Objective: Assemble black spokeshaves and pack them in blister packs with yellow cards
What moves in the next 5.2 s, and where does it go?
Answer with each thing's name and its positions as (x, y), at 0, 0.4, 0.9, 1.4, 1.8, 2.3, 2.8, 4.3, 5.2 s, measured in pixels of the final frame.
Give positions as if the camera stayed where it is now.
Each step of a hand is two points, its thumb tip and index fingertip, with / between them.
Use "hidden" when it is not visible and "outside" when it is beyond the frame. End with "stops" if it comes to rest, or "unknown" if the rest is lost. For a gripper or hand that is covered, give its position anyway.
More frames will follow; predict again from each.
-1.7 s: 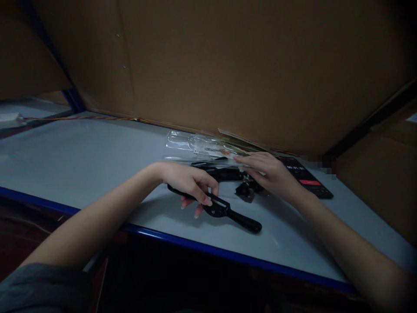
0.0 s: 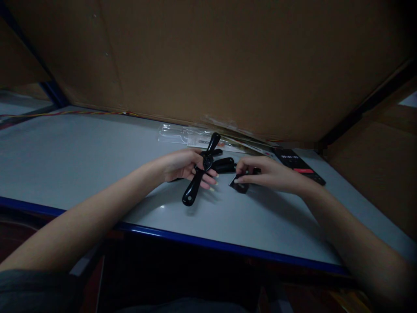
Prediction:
black spokeshave body: (203, 166) (211, 174) (207, 172) (208, 174) (215, 185) (220, 176) (216, 174) stops
grey metal blade: (238, 185) (238, 185) (237, 184) (242, 192) (229, 187) (223, 163) (226, 167) (221, 167) (219, 170)
left hand: (206, 170)/(216, 161) (224, 168)/(227, 171) (220, 171)/(220, 167) (222, 173)/(222, 168) (233, 181)/(234, 182) (237, 180)/(237, 172) (229, 177)/(231, 168) (228, 176)/(226, 161) (224, 176)/(225, 164)
right hand: (237, 184)/(238, 180) (232, 174)/(224, 170) (241, 196)/(234, 179) (243, 204)/(241, 186) (229, 198)/(233, 194) (228, 161)/(236, 167) (226, 166)/(241, 180) (225, 162)/(231, 176) (232, 163)/(227, 160)

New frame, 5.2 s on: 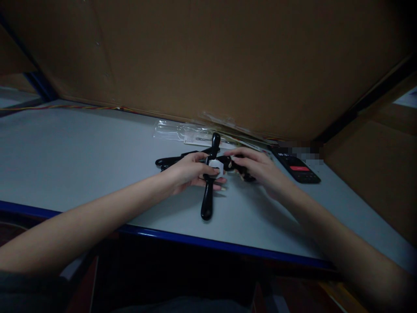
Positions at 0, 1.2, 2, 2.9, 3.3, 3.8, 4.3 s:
black spokeshave body: (212, 173) (216, 180) (218, 179) (211, 174) (212, 175) (215, 180) (216, 180)
black cap iron: (235, 163) (233, 170) (220, 174) (211, 173) (212, 174) (216, 177) (217, 178)
small silver screw: hidden hidden hidden (238, 173) (237, 172) (220, 172) (220, 173)
left hand: (222, 174)/(223, 162) (220, 162)/(231, 170) (217, 167)/(225, 170) (218, 169)/(223, 169) (217, 168)/(223, 169) (217, 171)/(227, 172) (218, 175)/(227, 173)
right hand: (230, 161)/(225, 158) (229, 163)/(234, 161) (219, 167)/(224, 163) (238, 174)/(242, 171) (236, 173)/(240, 171) (222, 171)/(224, 173) (220, 171)/(222, 173)

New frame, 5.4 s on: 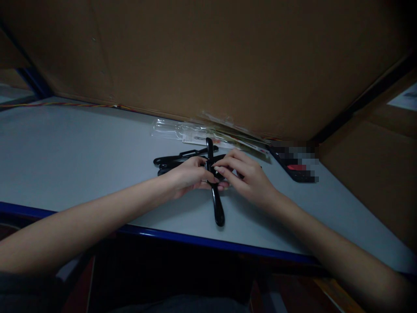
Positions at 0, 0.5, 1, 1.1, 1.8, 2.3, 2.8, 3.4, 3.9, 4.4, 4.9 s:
right hand: (221, 170)/(213, 169) (219, 173)/(226, 179) (220, 173)/(224, 174) (220, 172)/(228, 179) (227, 168)/(224, 179) (225, 170)/(224, 179) (225, 170)/(222, 178) (226, 171)/(218, 171) (227, 174)/(218, 176) (219, 172)/(225, 172) (223, 164)/(233, 176)

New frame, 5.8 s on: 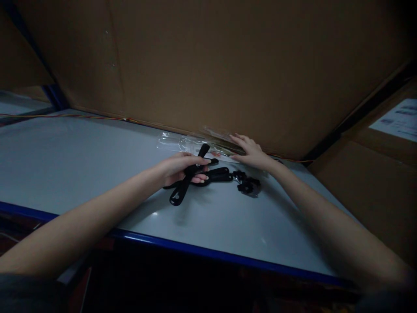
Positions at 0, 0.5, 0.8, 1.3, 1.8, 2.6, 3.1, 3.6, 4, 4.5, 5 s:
black spokeshave body: (192, 171) (191, 171) (190, 171) (191, 173) (194, 179) (198, 183) (196, 176) (203, 194) (202, 191) (197, 190) (196, 191)
clear plastic blister: (189, 143) (189, 143) (187, 146) (187, 144) (216, 137) (190, 192) (193, 180) (198, 198) (186, 197) (180, 197) (181, 197)
clear plastic blister: hidden hidden hidden hidden (163, 157) (163, 157) (163, 157) (162, 156) (166, 150) (214, 136) (206, 153)
left hand: (212, 163)/(207, 167) (210, 163)/(206, 165) (209, 164)/(204, 164) (207, 164)/(206, 168) (204, 152)/(211, 174) (212, 173)/(214, 182) (210, 173)/(214, 169) (214, 204)/(222, 194) (215, 198)/(219, 188) (210, 195)/(213, 187) (211, 197)/(214, 187)
right hand: (232, 157)/(230, 139) (220, 158)/(223, 152) (220, 158)/(223, 153) (226, 153)/(228, 153) (245, 137)/(244, 135) (212, 166)/(208, 161) (220, 153)/(216, 145) (187, 162)/(180, 144) (186, 140)/(181, 142) (228, 129)/(225, 124) (219, 162)/(215, 157)

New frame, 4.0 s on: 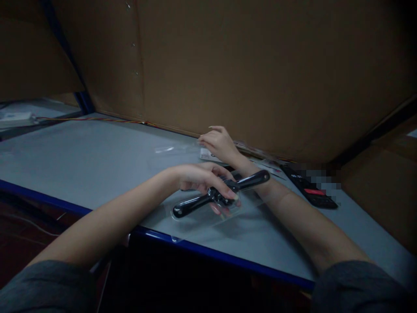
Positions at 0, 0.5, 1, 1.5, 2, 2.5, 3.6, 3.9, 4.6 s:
black spokeshave body: (223, 193) (216, 191) (215, 192) (215, 188) (215, 187) (214, 187) (206, 164) (179, 179) (176, 189)
clear plastic blister: (222, 197) (209, 197) (210, 197) (211, 195) (211, 195) (211, 195) (211, 167) (182, 182) (177, 192)
clear plastic blister: (186, 151) (231, 138) (223, 155) stops
yellow backing card: hidden (254, 149) (254, 149) (256, 151) (255, 148) (255, 139) (300, 146) (311, 153) (296, 189)
left hand: (238, 200)/(239, 191) (230, 197)/(232, 189) (231, 199)/(233, 189) (231, 193)/(231, 184) (231, 193)/(229, 183) (230, 193)/(229, 183) (218, 175)/(220, 161) (185, 184)/(195, 178) (181, 202)/(195, 192)
right hand: (202, 141)/(197, 143) (244, 132)/(241, 127) (234, 164)/(230, 159) (251, 154)/(255, 150) (248, 145)/(252, 139) (254, 136)/(261, 135) (298, 157)/(287, 156) (307, 164)/(296, 158) (288, 200)/(278, 198)

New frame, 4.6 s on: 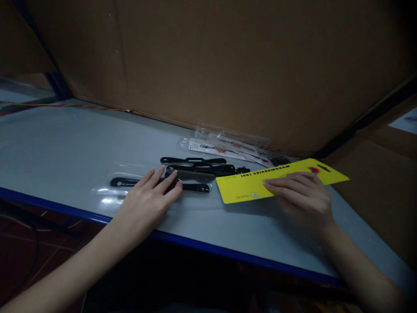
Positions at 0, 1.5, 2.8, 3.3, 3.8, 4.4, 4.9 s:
black spokeshave body: (161, 183) (176, 189) (202, 190) (145, 130) (146, 139) stops
clear plastic blister: (160, 186) (172, 191) (202, 191) (145, 132) (145, 142) stops
yellow backing card: (281, 180) (235, 200) (209, 199) (148, 133) (144, 145) stops
left hand: (165, 195)/(181, 185) (180, 195)/(176, 159) (166, 204)/(179, 179) (136, 140)/(149, 121) (141, 151)/(142, 135) (218, 162)/(212, 157) (232, 178)/(225, 176)
right hand: (273, 191)/(264, 190) (267, 182)/(269, 160) (244, 196)/(241, 196) (263, 156)/(259, 147) (254, 159)/(250, 157) (234, 175)/(238, 173) (254, 166)/(252, 154)

